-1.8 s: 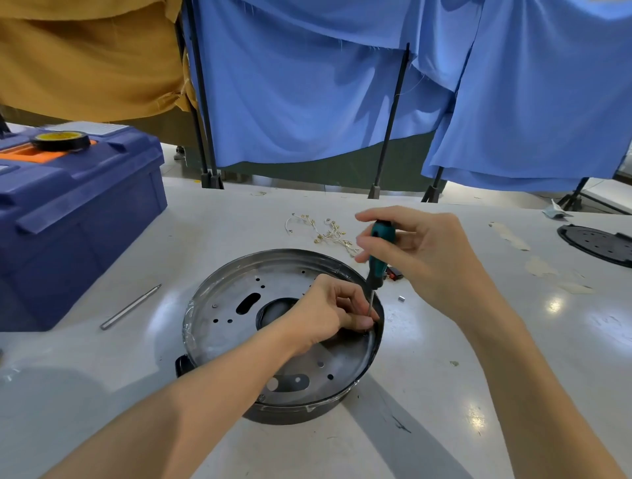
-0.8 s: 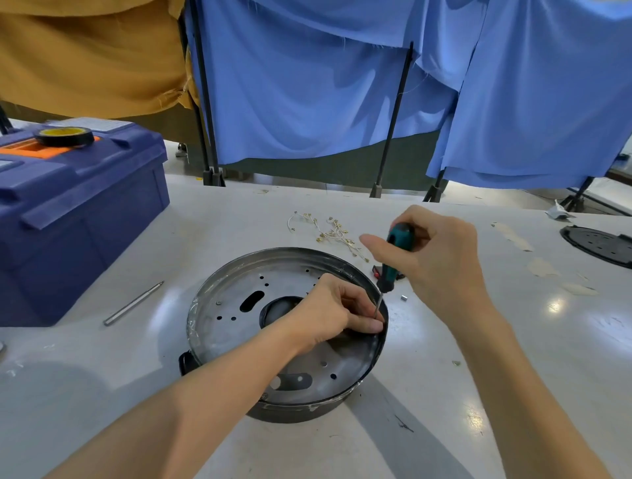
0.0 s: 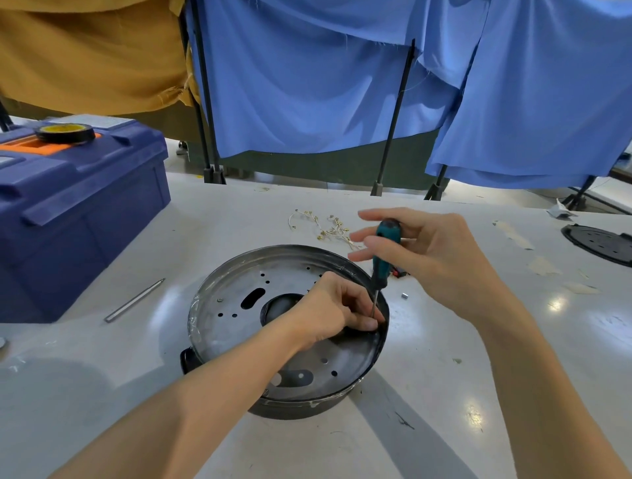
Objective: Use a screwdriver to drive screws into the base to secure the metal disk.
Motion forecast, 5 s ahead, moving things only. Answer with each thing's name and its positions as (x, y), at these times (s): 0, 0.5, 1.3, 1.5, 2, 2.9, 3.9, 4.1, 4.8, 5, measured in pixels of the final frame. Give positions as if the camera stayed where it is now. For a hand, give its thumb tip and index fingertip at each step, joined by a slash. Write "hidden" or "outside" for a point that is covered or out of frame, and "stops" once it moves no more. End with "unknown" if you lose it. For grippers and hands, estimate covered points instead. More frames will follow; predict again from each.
right hand: (365, 242)/(359, 222) (364, 238)/(360, 220) (370, 218)/(399, 247) (369, 240)/(362, 215) (364, 240)/(354, 209) (379, 206)/(401, 235) (372, 229)/(380, 237) (373, 212)/(404, 248) (379, 218)/(401, 250) (372, 231)/(366, 221)

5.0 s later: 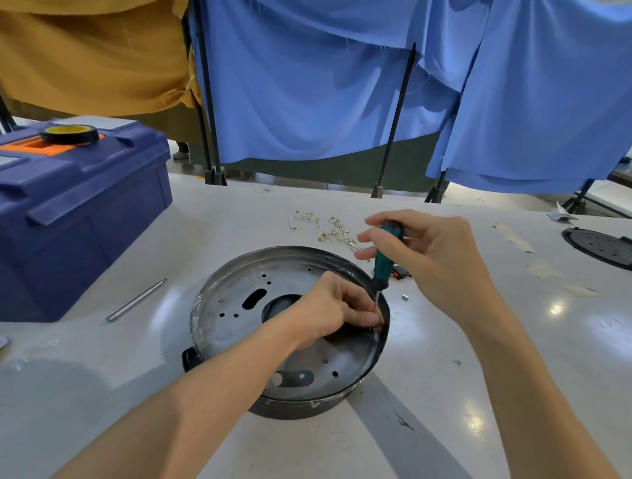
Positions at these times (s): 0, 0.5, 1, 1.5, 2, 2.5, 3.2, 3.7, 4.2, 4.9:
teal-handled screwdriver: (383, 267) (388, 265) (398, 259) (389, 267) (381, 268) (388, 266) (385, 270) (391, 265) (396, 263) (414, 265)
right hand: (373, 232)/(368, 223) (366, 230)/(364, 226) (380, 214)/(393, 246) (376, 222)/(380, 241) (370, 243)/(364, 240) (371, 230)/(362, 215) (368, 247)/(360, 230) (369, 234)/(369, 228) (375, 223)/(387, 246) (408, 216)/(404, 250)

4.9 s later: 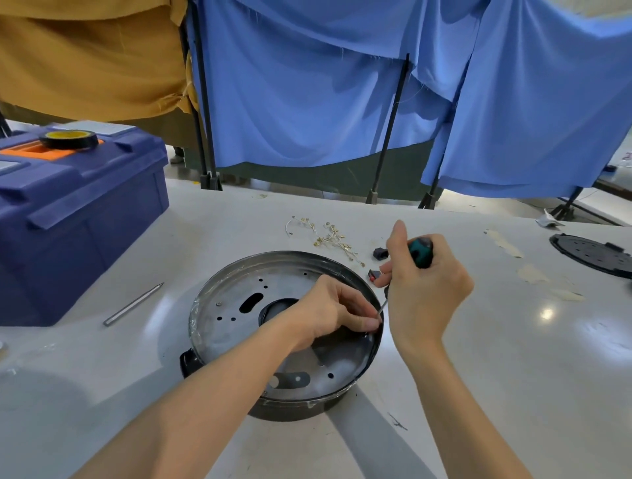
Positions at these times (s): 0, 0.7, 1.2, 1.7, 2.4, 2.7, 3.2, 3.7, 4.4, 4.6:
teal-handled screwdriver: (407, 269) (378, 288) (379, 283) (447, 310) (402, 294) (423, 283) (427, 291) (411, 305) (384, 300) (385, 303)
round black base with metal disk: (286, 331) (286, 330) (286, 347) (285, 352) (285, 356) (287, 356) (287, 357) (292, 358) stops
long silver screw: hidden (439, 296) (439, 296) hidden hidden hidden (412, 299) (365, 276) (312, 279) (308, 265)
small square metal nut: (398, 300) (398, 300) (398, 300) (398, 300) (384, 307) (379, 304) (379, 304) (379, 304) hidden hidden
left hand: (378, 327)/(380, 320) (330, 273)/(344, 261) (316, 274)/(316, 251) (311, 272)/(311, 259) (315, 274)/(316, 265) (317, 275)/(318, 265) (317, 276)/(318, 265) (339, 270)/(346, 251) (306, 267)/(315, 265) (299, 258)/(306, 255)
right hand: (400, 222)/(397, 254) (370, 297)/(382, 304) (357, 287)/(365, 292) (421, 281)/(420, 284) (389, 306)/(391, 306) (408, 285)/(417, 291) (426, 303)/(430, 298) (365, 277)/(371, 285) (343, 281)/(349, 297) (345, 279)/(354, 300)

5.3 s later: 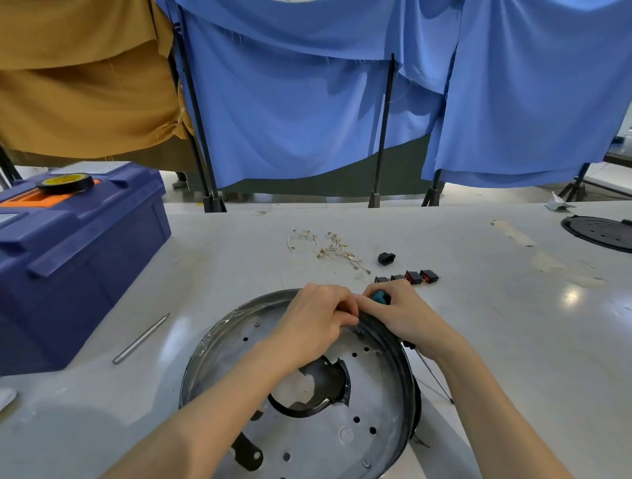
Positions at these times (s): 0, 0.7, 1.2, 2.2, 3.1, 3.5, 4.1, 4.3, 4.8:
teal-handled screwdriver: (395, 320) (394, 320) (394, 321) (395, 322) (413, 331) (418, 329) (403, 301) (400, 304) (403, 329)
left hand: (353, 315)/(356, 315) (349, 314)/(357, 316) (339, 343)/(353, 337) (359, 328)/(359, 328) (363, 321)/(367, 278) (363, 330)/(353, 316) (355, 331)/(356, 321) (354, 323)/(364, 306) (339, 341)/(328, 287)
right hand: (348, 293)/(356, 316) (351, 296)/(356, 314) (354, 298)/(357, 317) (349, 293)/(356, 316) (366, 314)/(378, 328) (363, 305)/(379, 326) (386, 310)/(389, 308) (389, 312)/(389, 314) (357, 307)/(354, 310)

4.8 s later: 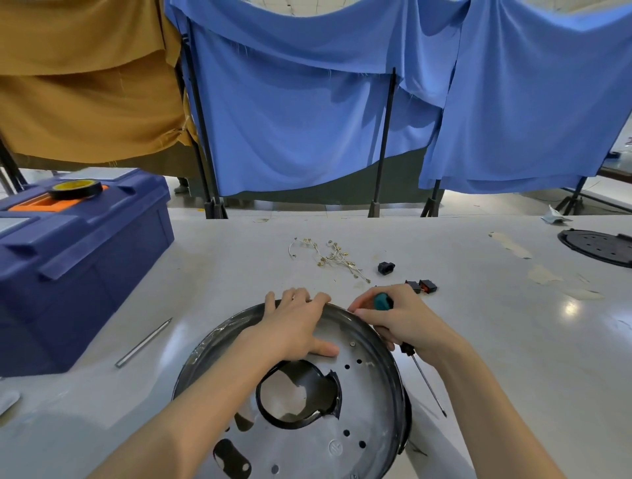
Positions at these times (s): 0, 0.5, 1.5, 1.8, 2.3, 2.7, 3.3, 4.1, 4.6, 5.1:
teal-handled screwdriver: (402, 338) (430, 343) (429, 338) (421, 338) (417, 336) (429, 337) (429, 344) (405, 317) (386, 289) (380, 284)
round black base with metal disk: (291, 397) (285, 378) (287, 334) (288, 335) (288, 335) (288, 335) (288, 335) (293, 282) (288, 276) (289, 276)
left hand: (339, 348)/(329, 295) (339, 341)/(361, 262) (372, 332)/(366, 340) (384, 305)/(388, 296) (376, 291)/(378, 300) (383, 301)/(376, 302) (367, 345)/(353, 342) (335, 226)/(330, 237) (311, 214)/(312, 229) (316, 215)/(315, 231)
right hand: (357, 315)/(354, 318) (381, 330)/(380, 333) (383, 312)/(384, 314) (381, 306)/(388, 315) (378, 293)/(380, 311) (385, 301)/(385, 309) (385, 314)/(386, 319) (371, 277)/(365, 279) (361, 241)/(357, 243) (353, 238)/(352, 241)

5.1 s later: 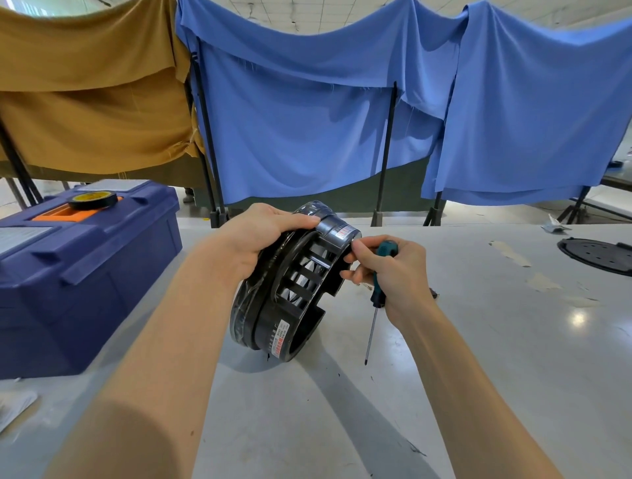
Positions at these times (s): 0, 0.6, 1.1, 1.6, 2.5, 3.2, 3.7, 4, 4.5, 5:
teal-handled screwdriver: (380, 289) (362, 293) (357, 289) (362, 309) (392, 353) (403, 378) (411, 369) (416, 314) (398, 288) (379, 288)
round black base with metal disk: (293, 281) (294, 282) (294, 283) (296, 285) (275, 310) (284, 328) stops
left hand: (319, 225)/(318, 239) (325, 226)/(323, 240) (326, 223)/(326, 238) (326, 223)/(327, 236) (345, 293)/(328, 304) (354, 336)/(341, 353) (357, 343)/(339, 352) (354, 324)/(337, 343) (347, 348)/(347, 324) (349, 350)/(348, 321)
right hand: (354, 246)/(353, 249) (348, 244)/(353, 244) (356, 240)/(359, 245) (352, 262)/(356, 246) (362, 332)/(353, 318) (372, 351)/(359, 354) (379, 337)/(374, 336) (410, 272)/(413, 281) (417, 236)/(406, 263) (392, 226)/(381, 262)

